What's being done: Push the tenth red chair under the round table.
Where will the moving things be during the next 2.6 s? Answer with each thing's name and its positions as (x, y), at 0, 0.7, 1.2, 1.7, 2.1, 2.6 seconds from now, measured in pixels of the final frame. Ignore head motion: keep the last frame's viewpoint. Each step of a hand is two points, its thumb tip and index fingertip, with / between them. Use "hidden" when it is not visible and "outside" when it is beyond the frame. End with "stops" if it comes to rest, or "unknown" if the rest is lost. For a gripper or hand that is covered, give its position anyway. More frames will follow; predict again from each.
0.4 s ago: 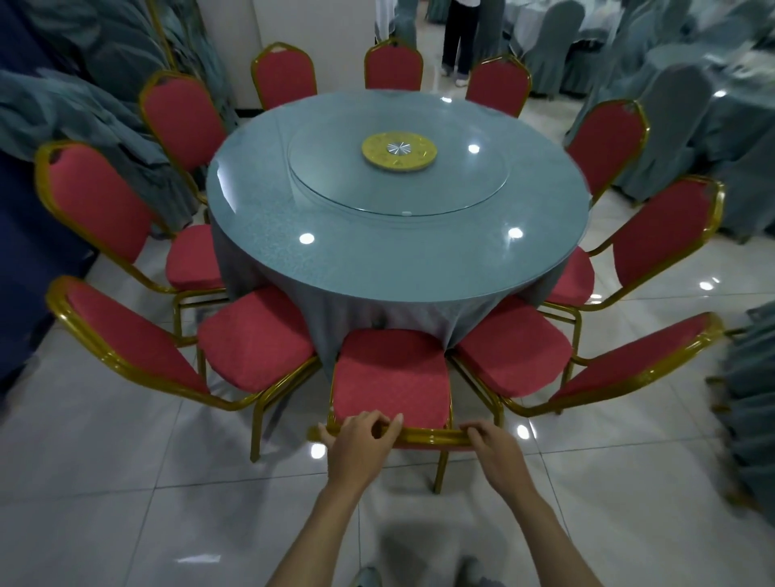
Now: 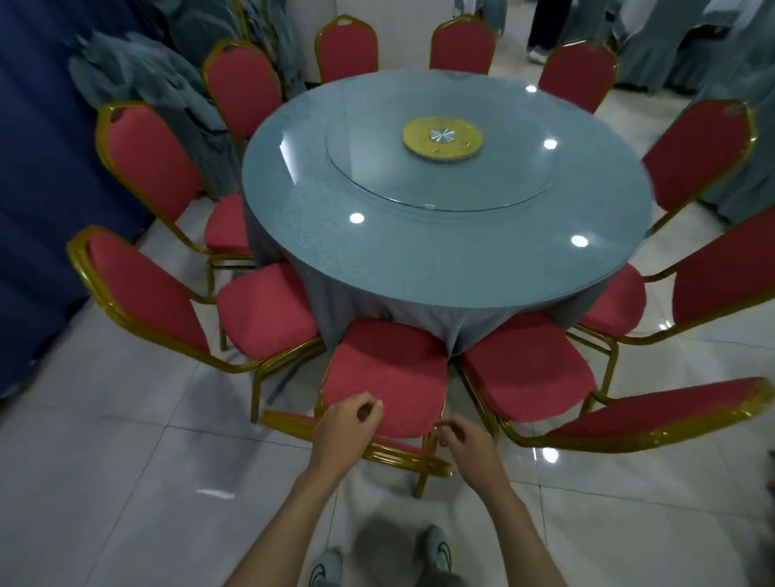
left hand: (380, 401)/(373, 418) (430, 447)/(436, 445) (568, 523)/(581, 525) (704, 464)/(701, 453) (714, 436)/(697, 410) (729, 438)/(727, 423)
right hand: (443, 430)/(431, 429) (474, 421)/(463, 426) (650, 482)/(641, 488) (759, 430)/(742, 404) (769, 406)/(756, 395) outside

